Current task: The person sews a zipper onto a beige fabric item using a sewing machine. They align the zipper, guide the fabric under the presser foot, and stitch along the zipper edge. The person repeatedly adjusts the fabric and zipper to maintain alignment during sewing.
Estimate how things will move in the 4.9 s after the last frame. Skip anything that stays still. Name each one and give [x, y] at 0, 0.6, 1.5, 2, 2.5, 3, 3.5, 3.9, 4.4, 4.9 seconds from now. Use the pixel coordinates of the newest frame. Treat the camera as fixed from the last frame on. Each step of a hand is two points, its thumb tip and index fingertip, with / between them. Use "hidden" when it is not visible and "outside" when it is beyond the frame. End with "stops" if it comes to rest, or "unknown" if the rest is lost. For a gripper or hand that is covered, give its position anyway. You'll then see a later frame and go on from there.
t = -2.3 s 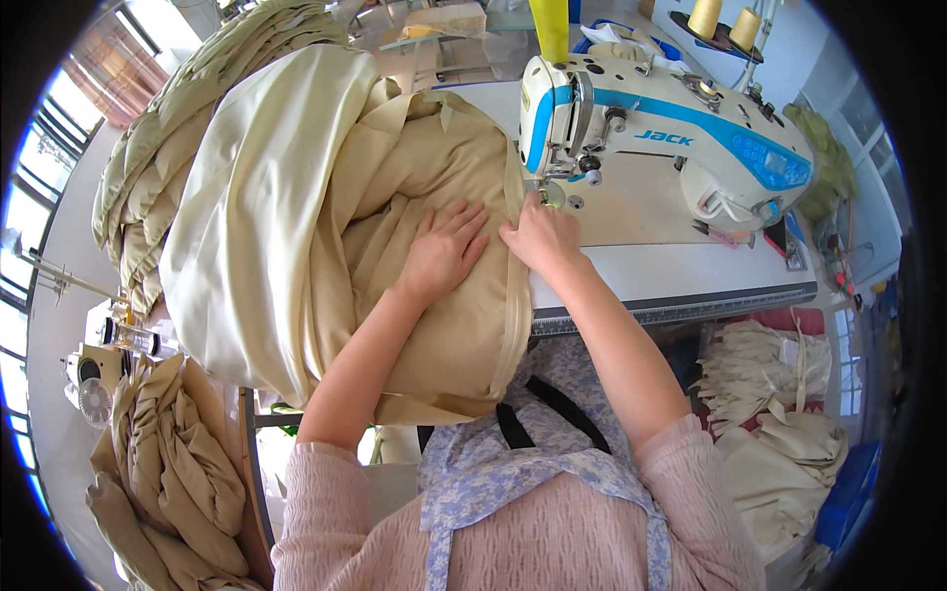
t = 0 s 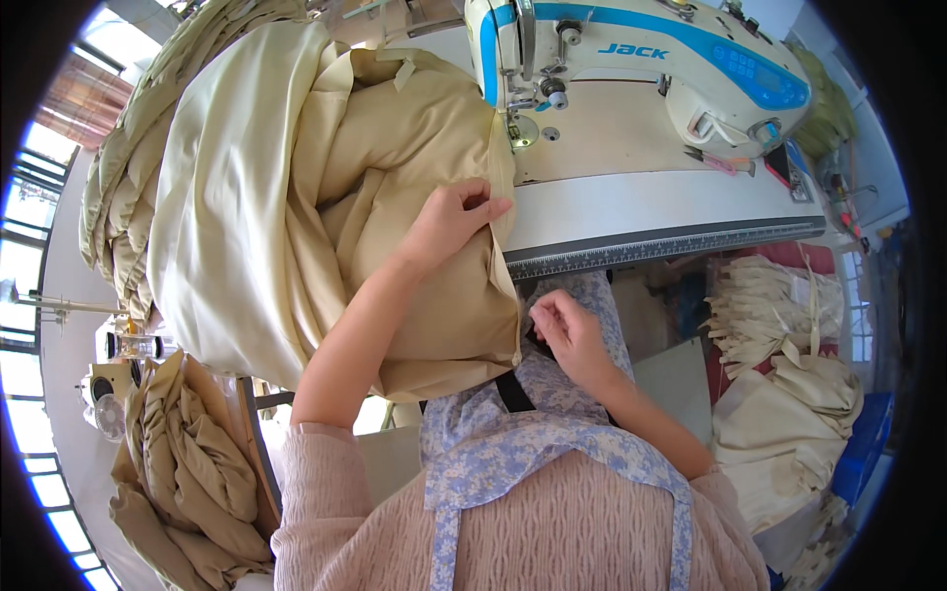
beige padded jacket with cream lining: [333, 214] [346, 202] [364, 171] [374, 168] [348, 186] [366, 179] [372, 181] [353, 184] [341, 206] [338, 212]
thin orange and white marking pen: hidden hidden hidden hidden hidden [687, 216] [657, 227] [640, 212] [568, 184] [546, 189]
long beige zipper: [503, 244] [518, 250] [519, 221] [525, 223] [524, 215] [523, 217] [525, 214] [531, 214] [523, 209] [519, 202]
left hand: [516, 208]/[490, 217] [516, 205]/[512, 172] [503, 212]/[513, 182] [504, 246]/[517, 217] [508, 258]/[515, 238] [510, 256]/[524, 229] [513, 258]/[524, 229] [517, 254]/[526, 228] [513, 264]/[522, 235] [512, 270]/[522, 238]
right hand: [528, 314]/[531, 306] [515, 352]/[520, 353] [534, 318]/[556, 331] [749, 179]/[746, 165] [759, 188]/[759, 182] [727, 195]/[723, 183] [649, 208]/[657, 203] [664, 208]/[659, 201] [552, 189]/[544, 194] [523, 201]/[522, 203]

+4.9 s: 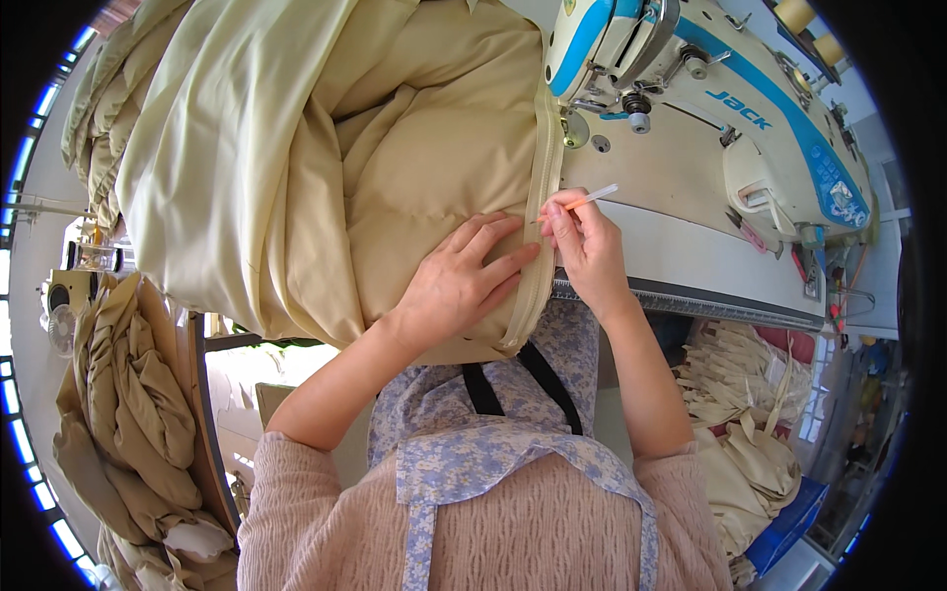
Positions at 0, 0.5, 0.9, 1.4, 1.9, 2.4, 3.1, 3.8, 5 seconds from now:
beige padded jacket with cream lining: [333, 163] [335, 165] [332, 166] [328, 147] [308, 153] [325, 162] [317, 194] [318, 192] [287, 175]
thin orange and white marking pen: [577, 202] [572, 204] [591, 206] [567, 272] hidden hidden [587, 247] [551, 222] [487, 187]
long beige zipper: [543, 207] [543, 200] [541, 204] [538, 177] [511, 214] [522, 233] [517, 237] [518, 229] [486, 213]
left hand: [512, 278]/[535, 249] [513, 278]/[536, 249] [510, 277]/[535, 250] [450, 121]/[451, 88] [487, 104]/[483, 84] [513, 162]/[525, 142] [496, 273]/[515, 191] [499, 277]/[517, 189] [462, 287]/[483, 234]
right hand: [549, 207]/[545, 208] [544, 209]/[542, 209] [573, 211]/[562, 203] [527, 296]/[512, 266] [457, 387]/[434, 380] [484, 394]/[464, 383] [577, 240]/[555, 253] [513, 222]/[514, 227] [509, 177]/[471, 143]

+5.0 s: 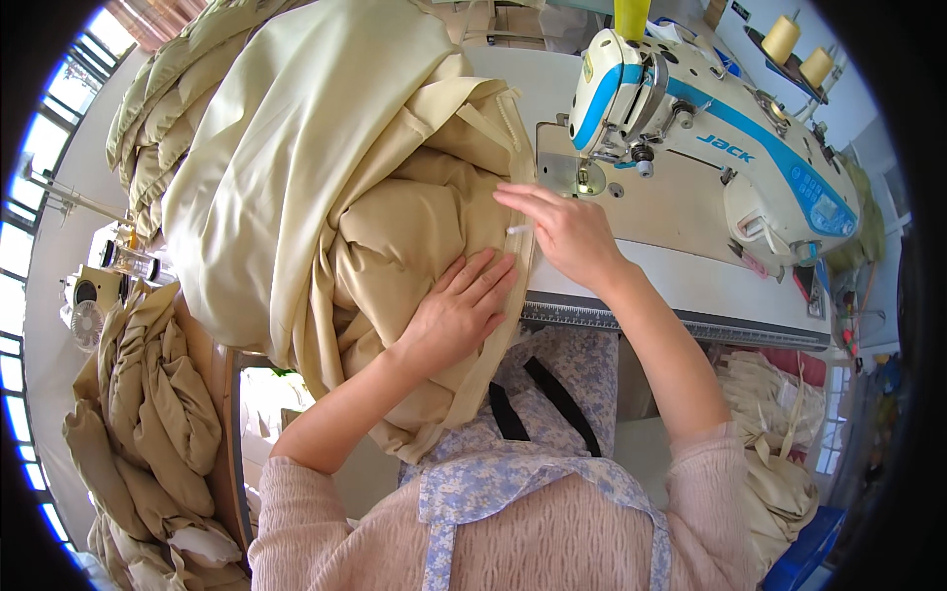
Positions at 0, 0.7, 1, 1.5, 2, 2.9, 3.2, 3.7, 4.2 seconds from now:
beige padded jacket with cream lining: [348, 207] [360, 230] [359, 235] [360, 237] [359, 239] [348, 231] stops
thin orange and white marking pen: [521, 229] [571, 268] [557, 265] [541, 258] [535, 260] [543, 197] [529, 188] [517, 192] [530, 189]
left hand: [496, 318]/[517, 270] [511, 306]/[523, 259] [513, 312]/[521, 246] [512, 313]/[520, 243] [512, 311]/[521, 245] [506, 290]/[512, 250] [509, 292]/[512, 250] unknown
right hand: [539, 220]/[508, 190] [580, 234]/[556, 260] [538, 264]/[537, 271] [524, 265]/[526, 269] [521, 269]/[524, 270] [532, 202]/[527, 212] [521, 200]/[522, 210] [513, 207]/[516, 215] [530, 195]/[530, 205]

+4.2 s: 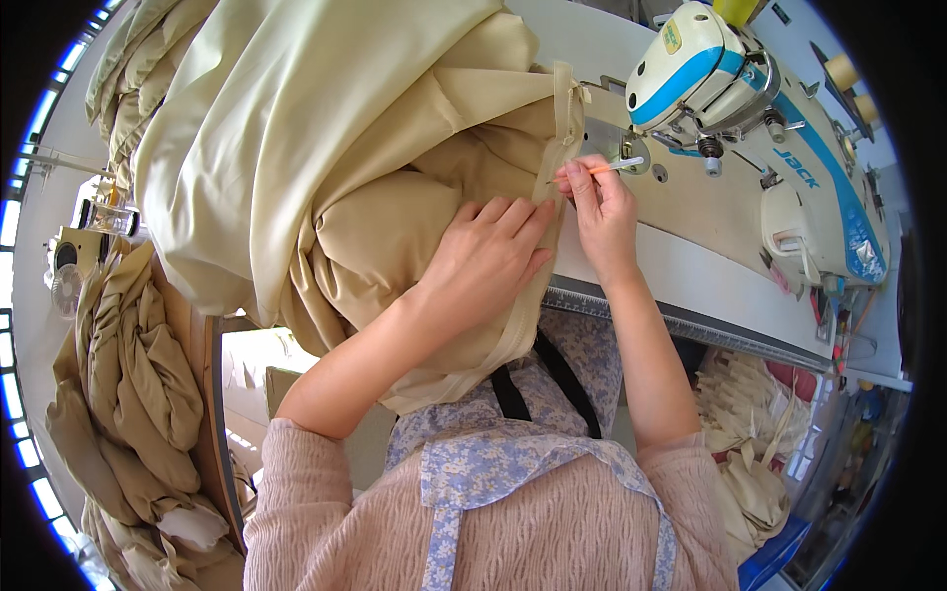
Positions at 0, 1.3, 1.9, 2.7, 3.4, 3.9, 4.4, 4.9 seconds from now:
beige padded jacket with cream lining: [340, 185] [340, 178] [374, 135] [350, 142] [339, 148] [320, 154] [323, 156] [328, 158]
thin orange and white marking pen: [598, 170] [605, 166] [796, 320] [795, 332] stops
long beige zipper: [549, 222] [549, 212] [523, 254] [538, 243] [556, 236] [563, 217] [592, 174] [603, 204]
left hand: [534, 257]/[542, 215] [531, 231]/[542, 205] [537, 129]/[547, 121] [563, 147]/[555, 138] [560, 137]/[554, 127] [555, 144]/[541, 138] [554, 301]/[547, 303] [562, 309]/[553, 309]
right hand: [567, 163]/[564, 173] [573, 158]/[564, 163] [797, 299]/[779, 291] [656, 241]/[646, 228] [579, 91]/[564, 129] [558, 66]/[572, 126] [587, 26]/[555, 42] [622, 79]/[587, 98]

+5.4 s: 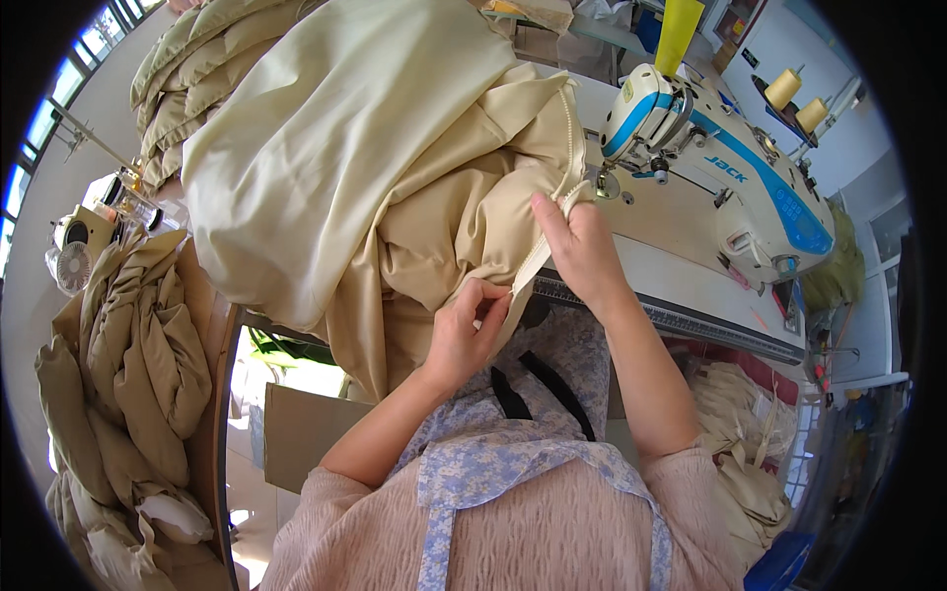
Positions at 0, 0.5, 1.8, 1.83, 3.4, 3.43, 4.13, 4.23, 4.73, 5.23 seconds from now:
beige padded jacket with cream lining: [385, 185] [353, 204] [363, 192] [363, 196] [349, 248] [344, 247] [327, 154] [380, 185] [349, 187] [293, 229]
long beige zipper: [539, 254] [423, 241] [612, 239] [609, 245] [577, 338] [580, 339] hidden hidden hidden [504, 228]
left hand: [506, 306]/[499, 299] [312, 419]/[314, 413] [413, 331]/[405, 329] [415, 334]/[408, 332] [286, 384]/[295, 372] [261, 374]/[270, 361] [98, 163]/[97, 158] [177, 94]/[175, 83] [477, 129]/[478, 121] [156, 121]/[168, 110]
right hand: [531, 195]/[549, 241] [546, 62]/[553, 95] [410, 319]/[431, 321] [409, 320]/[430, 321] [470, 149]/[464, 150] [463, 155]/[458, 154] [329, 392]/[345, 359] [349, 394]/[357, 377] [405, 378]/[403, 357] [456, 225]/[442, 226]

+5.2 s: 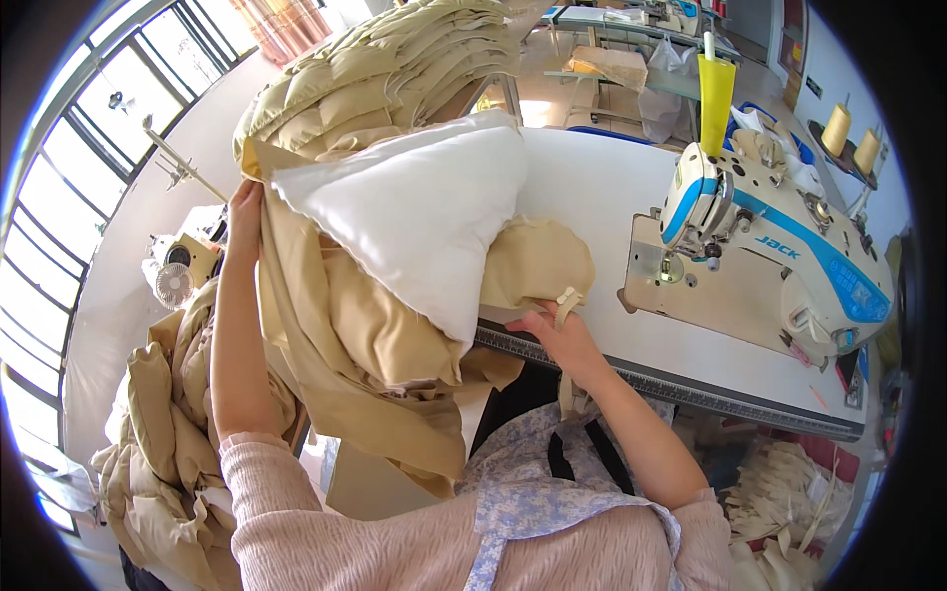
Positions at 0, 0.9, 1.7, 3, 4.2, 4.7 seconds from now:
beige padded jacket with cream lining: [385, 295] [435, 291] [456, 293] [495, 298] [491, 307] [479, 235]
long beige zipper: [567, 313] hidden hidden [626, 430] [668, 448] hidden
left hand: [260, 187]/[270, 179] [452, 281]/[398, 187] [415, 184]/[428, 156] [649, 244]/[640, 234] [344, 316]/[329, 304] [442, 34]/outside
right hand: [521, 311]/[513, 308] [605, 149]/[598, 165] [616, 282]/[607, 238] [594, 429]/[590, 415] [621, 456]/[621, 436] [538, 453]/[536, 426]

